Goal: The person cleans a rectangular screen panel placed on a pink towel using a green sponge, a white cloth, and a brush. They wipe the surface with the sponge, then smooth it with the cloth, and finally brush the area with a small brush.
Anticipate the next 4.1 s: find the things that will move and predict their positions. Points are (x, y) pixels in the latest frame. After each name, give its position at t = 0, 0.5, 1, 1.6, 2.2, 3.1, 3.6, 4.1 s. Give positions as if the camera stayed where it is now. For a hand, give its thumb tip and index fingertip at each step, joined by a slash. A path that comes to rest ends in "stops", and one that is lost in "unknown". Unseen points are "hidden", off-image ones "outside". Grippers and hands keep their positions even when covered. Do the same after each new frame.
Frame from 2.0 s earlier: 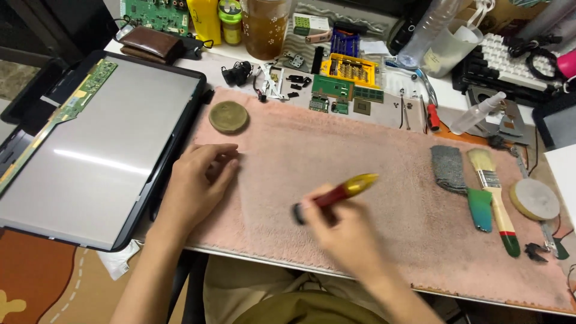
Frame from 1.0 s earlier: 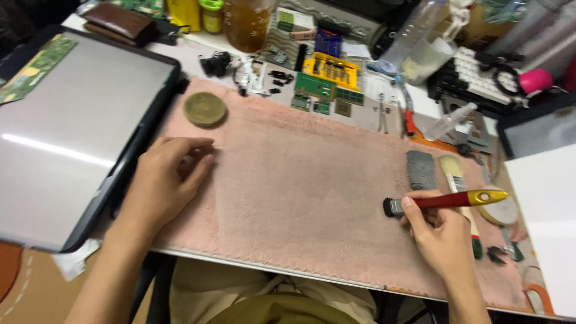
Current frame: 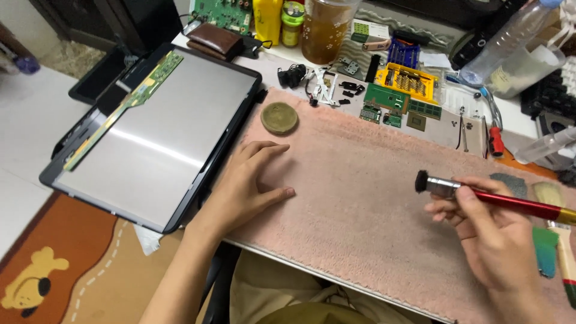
red brush with gold tip: (500, 200) (372, 143) (314, 126) (320, 134) (329, 126) (354, 129) (360, 123) (359, 131)
left hand: (295, 192)/(287, 148) (288, 166)/(285, 159) (286, 167)/(279, 166) stops
right hand: (458, 195)/(454, 184) (334, 159)/(338, 147) (294, 144)/(299, 146) (295, 157)/(298, 156) (306, 143)/(307, 143) (330, 152)/(334, 153) (339, 143)/(342, 147) (343, 148)/(345, 151)

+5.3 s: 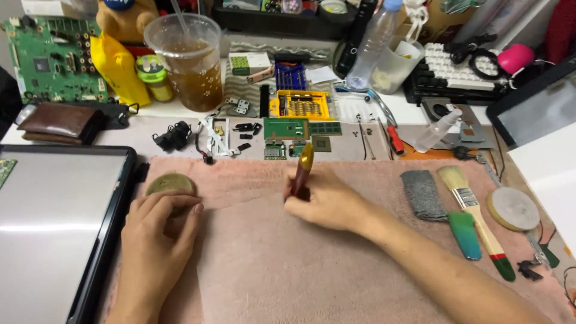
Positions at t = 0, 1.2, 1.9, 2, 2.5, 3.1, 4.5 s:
red brush with gold tip: (301, 176) (333, 158) (351, 157) (350, 164) (364, 157) (378, 158) (398, 177)
left hand: (199, 211)/(198, 206) (187, 208)/(185, 207) (186, 208)/(184, 212) (186, 208)/(182, 216) (190, 209)/(186, 213) stops
right hand: (285, 202)/(291, 206) (309, 186)/(313, 183) (325, 183)/(330, 182) (321, 187)/(325, 187) (339, 185)/(345, 183) (346, 187)/(352, 184) (362, 194)/(366, 195)

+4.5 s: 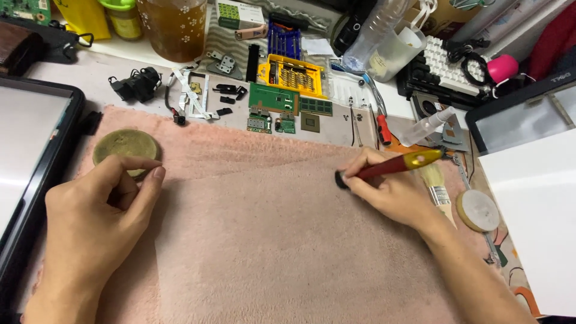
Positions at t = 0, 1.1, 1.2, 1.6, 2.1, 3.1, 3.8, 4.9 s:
red brush with gold tip: (387, 167) (373, 164) (371, 164) (360, 170) (350, 165) (334, 172) (320, 179) (283, 179)
left hand: (156, 174)/(149, 181) (156, 173)/(152, 170) (155, 173)/(151, 171) (156, 174)/(151, 172) (157, 173)/(152, 173) (156, 171)/(154, 173) (147, 169)/(146, 171) (136, 165)/(137, 167)
right hand: (348, 181)/(351, 183) (330, 181)/(335, 183) (334, 191)/(338, 191) (322, 193)/(326, 194) (320, 190)/(325, 190) (289, 193)/(288, 189) (284, 197)/(283, 200) (254, 204)/(257, 204)

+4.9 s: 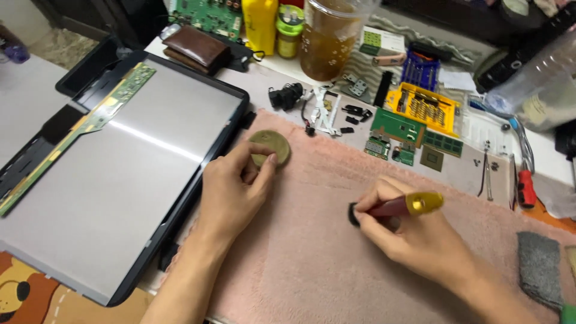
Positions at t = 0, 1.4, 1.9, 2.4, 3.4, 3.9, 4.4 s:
red brush with gold tip: (394, 208) (346, 202) (318, 210) (310, 233) (349, 232) (369, 246) (379, 241)
right hand: (358, 223)/(360, 224) (306, 219)/(312, 219) (277, 224)/(284, 224) (268, 253)/(280, 255) (306, 243)/(313, 246) (319, 254)/(330, 256) (343, 257)/(358, 265)

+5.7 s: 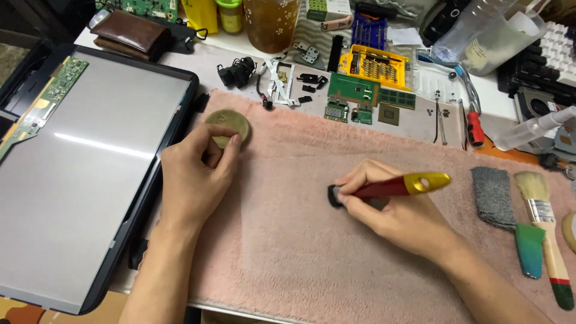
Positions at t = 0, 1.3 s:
red brush with gold tip: (387, 188) (431, 180)
left hand: (235, 139)/(234, 144) (431, 315)/(410, 296)
right hand: (345, 203)/(347, 202) (394, 192)/(396, 193)

